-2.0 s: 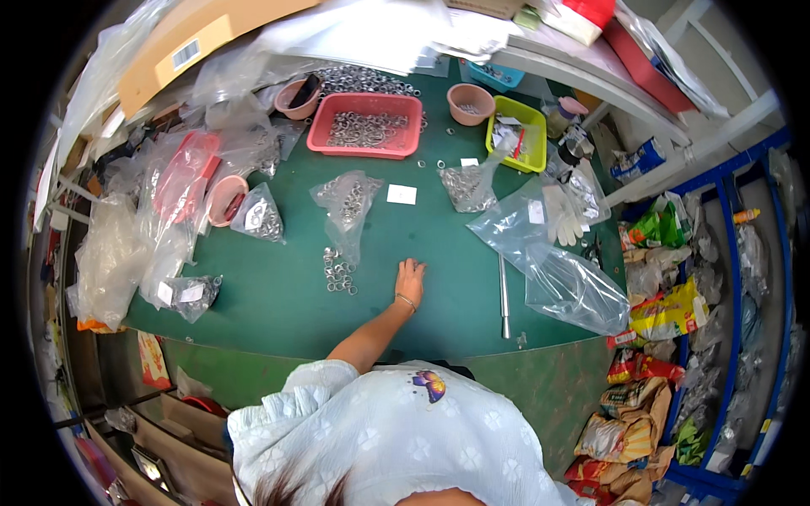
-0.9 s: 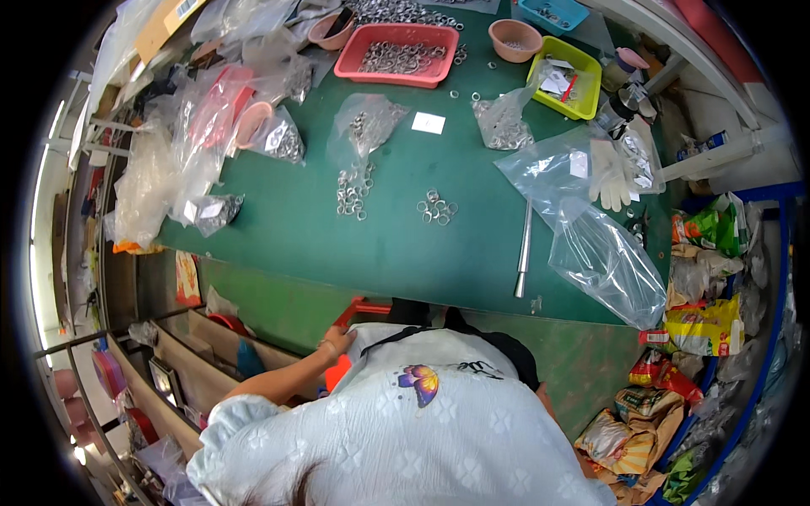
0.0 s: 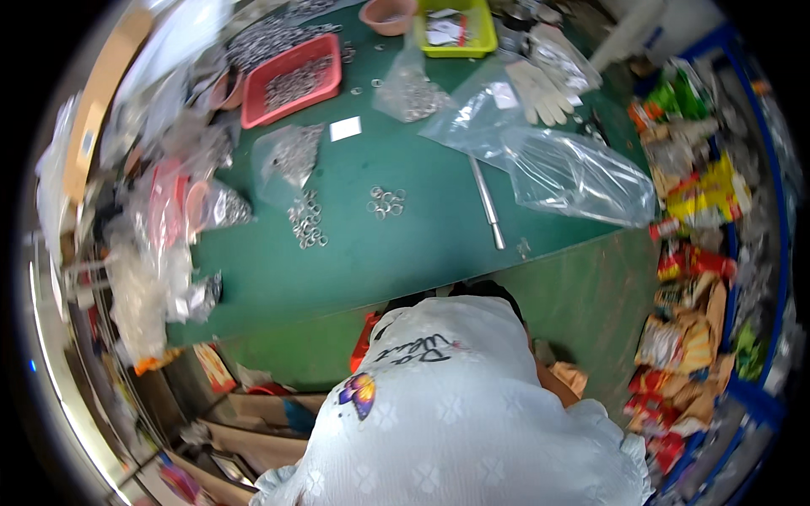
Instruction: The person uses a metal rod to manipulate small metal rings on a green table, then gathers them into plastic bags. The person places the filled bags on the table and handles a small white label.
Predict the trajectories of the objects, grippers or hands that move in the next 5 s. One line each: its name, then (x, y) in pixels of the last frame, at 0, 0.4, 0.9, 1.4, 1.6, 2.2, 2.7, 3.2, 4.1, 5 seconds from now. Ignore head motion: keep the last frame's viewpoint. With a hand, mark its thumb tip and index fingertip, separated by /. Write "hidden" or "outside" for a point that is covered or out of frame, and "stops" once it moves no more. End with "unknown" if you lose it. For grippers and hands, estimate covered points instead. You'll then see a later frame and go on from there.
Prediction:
left hand: (360, 359)/(359, 355) (332, 382)/(335, 379) (364, 380)/(370, 376) (367, 378)/(363, 365) (375, 368)/(375, 357) (336, 362)/(341, 347) (375, 335)/(362, 308) (369, 378)/(360, 366) (362, 372)/(345, 366) (354, 370)/(318, 375)
right hand: (508, 333)/(523, 317) (498, 332)/(500, 318) (543, 336)/(540, 324) (537, 309)/(543, 307) (566, 306)/(572, 310) (574, 320)/(575, 314) (372, 323)/(379, 328) (345, 343)/(345, 339) (338, 355)/(340, 351) (324, 344)/(327, 340)

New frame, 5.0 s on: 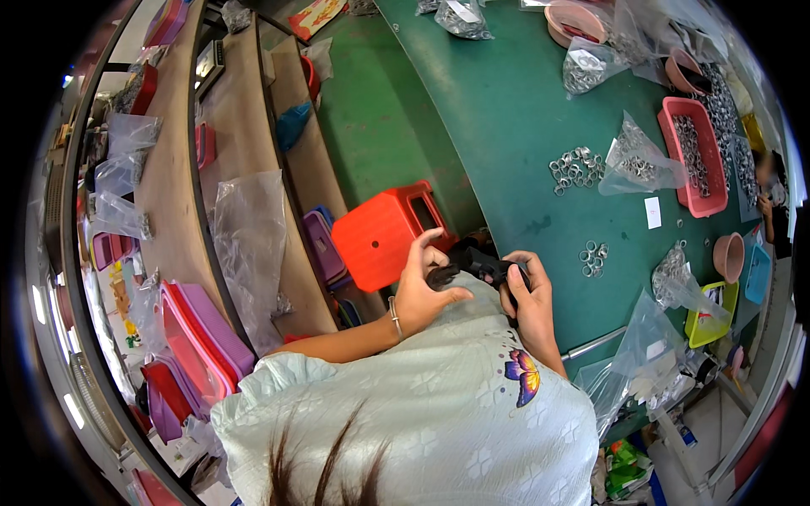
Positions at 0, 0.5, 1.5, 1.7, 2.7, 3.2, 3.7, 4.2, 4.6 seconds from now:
left hand: (474, 297)/(438, 229) (391, 210)/(364, 182) (530, 318)/(535, 201) (531, 325)/(530, 197) (442, 315)/(444, 295) (421, 240)/(412, 245) (501, 323)/(510, 313) (532, 265)/(541, 255) (566, 273)/(603, 258)
right hand: (508, 267)/(502, 258) (498, 277)/(505, 243) (548, 294)/(542, 256) (537, 296)/(538, 255) (515, 369)/(529, 345) (499, 384)/(514, 374) (516, 360)/(522, 356) (581, 281)/(595, 285) (581, 275)/(592, 276)

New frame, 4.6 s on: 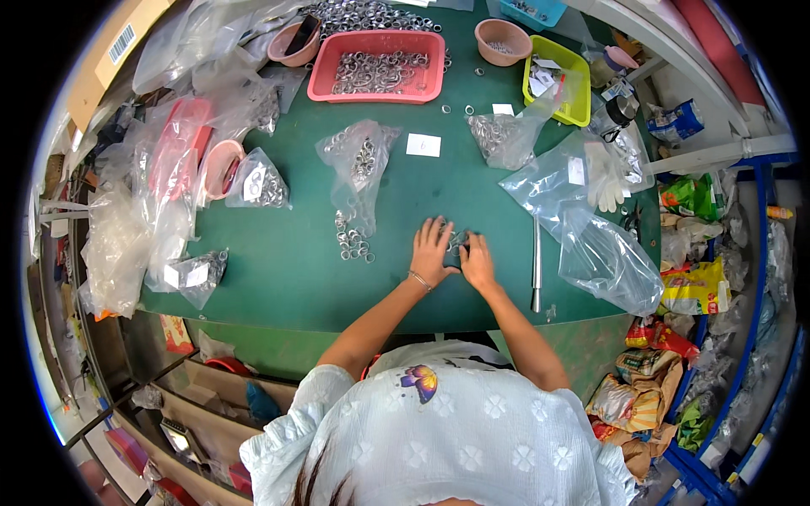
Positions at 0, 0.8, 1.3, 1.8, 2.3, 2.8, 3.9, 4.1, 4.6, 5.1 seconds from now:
small pile of metal rings: (452, 239) hidden hidden (435, 250) (435, 250) (435, 250) (435, 250) (435, 250) (431, 256) (449, 241)
small clear zip bag: hidden hidden hidden hidden (473, 285) (477, 294) (430, 294) (416, 284) (384, 299) (394, 291)
left hand: (453, 266)/(449, 225) (455, 250)/(455, 239) (462, 255)/(460, 239) (467, 246)/(439, 210) (465, 306)/(468, 248) (447, 277)/(447, 274) (398, 277)/(400, 277) (381, 292)/(375, 294) (379, 310)/(366, 324) (396, 294)/(384, 304)
right hand: (462, 248)/(467, 234) (545, 171)/(553, 155) unknown

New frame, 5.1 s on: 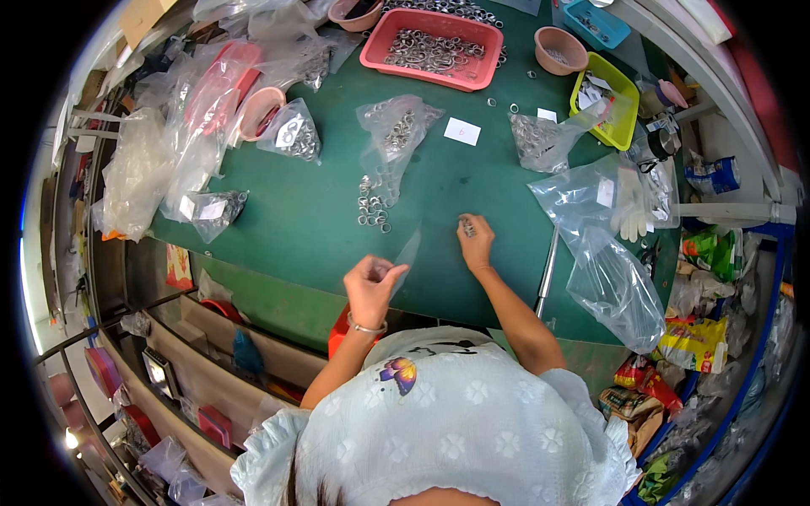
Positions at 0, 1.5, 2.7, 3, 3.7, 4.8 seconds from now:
small pile of metal rings: (468, 228) (497, 257) (478, 239) (472, 233) stops
small clear zip bag: (404, 263) (474, 236) (506, 243) (506, 243) (506, 243) (478, 227)
clear plastic bag of metal rings: (544, 140) (544, 140) (596, 145) (600, 302) (566, 327) (537, 322)
left hand: (405, 266)/(391, 273) (498, 269)/(488, 263) (506, 232)/(484, 190) (569, 310)/(562, 198) (585, 337)/(589, 325) (510, 236)/(510, 217)
right hand: (460, 225)/(461, 219) (505, 240)/(494, 241) (649, 145)/(637, 142) (658, 253)/(654, 243) (557, 338)/(572, 306) (533, 299)/(524, 301)

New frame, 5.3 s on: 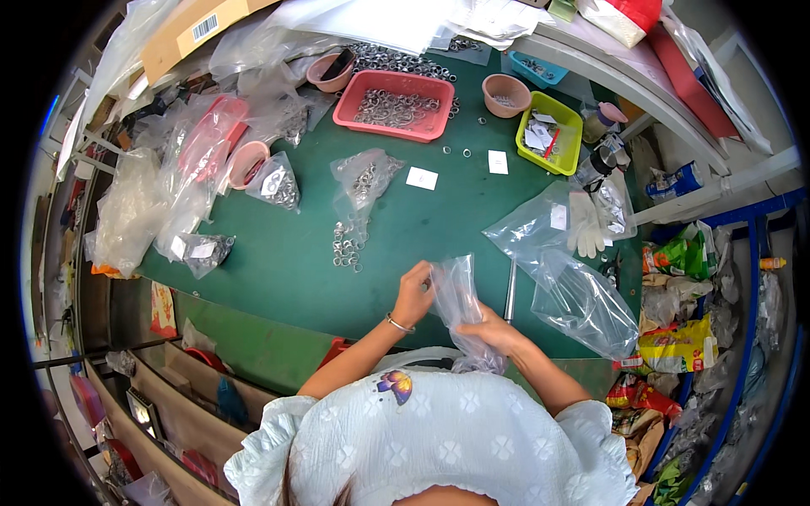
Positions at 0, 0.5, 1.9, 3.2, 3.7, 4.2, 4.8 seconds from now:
small clear zip bag: (443, 281) (441, 283) (448, 270) (438, 288) (470, 304) (466, 299) (465, 300)
clear plastic bag of metal rings: (475, 339) (464, 345) (463, 347) (465, 358) (462, 355) (462, 347) (469, 343)
left hand: (439, 280)/(440, 275) (445, 266)/(447, 261) (452, 286)/(450, 284) (468, 315)/(475, 306) (450, 316)/(453, 305) (441, 320)/(445, 310) (434, 333)/(444, 333)
right hand: (456, 329)/(452, 298) (446, 333)/(437, 314) (461, 316)/(457, 304) (461, 314)/(449, 319) (459, 317)/(451, 322) (472, 318)/(465, 326) (478, 315)/(468, 327)

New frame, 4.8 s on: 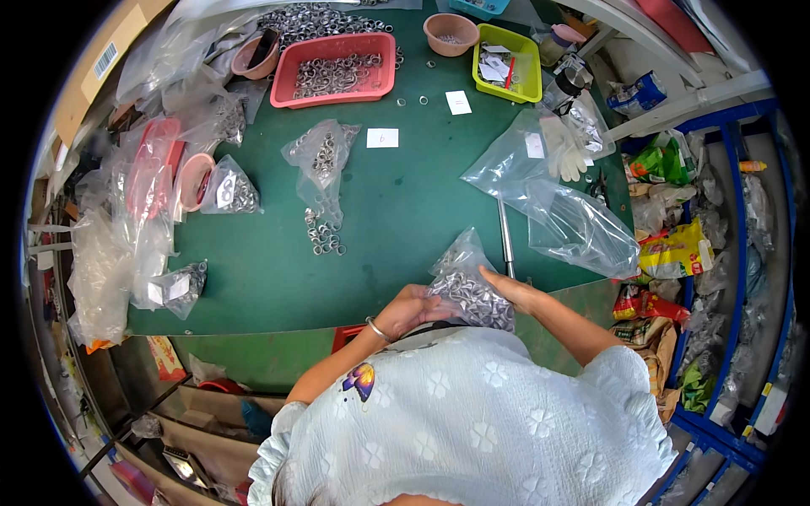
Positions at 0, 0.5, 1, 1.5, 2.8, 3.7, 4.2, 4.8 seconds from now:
small clear zip bag: (461, 253) (460, 253) (452, 245) (454, 241) (437, 253) stops
clear plastic bag of metal rings: (478, 299) (489, 294) (479, 269) (500, 268) (502, 253) (455, 245) (454, 240) (475, 216)
left hand: (441, 298)/(451, 295) (462, 268)/(462, 241) (510, 289)/(521, 250) (471, 251)/(453, 253) (461, 248)/(454, 247) (423, 247)/(419, 244) stops
right hand: (481, 267)/(472, 281) (498, 271)/(490, 279) (494, 303)/(500, 279) (517, 267)/(512, 255) (528, 243)/(521, 230) (485, 232)/(482, 232) (496, 226)/(492, 221) (542, 198)/(546, 194)

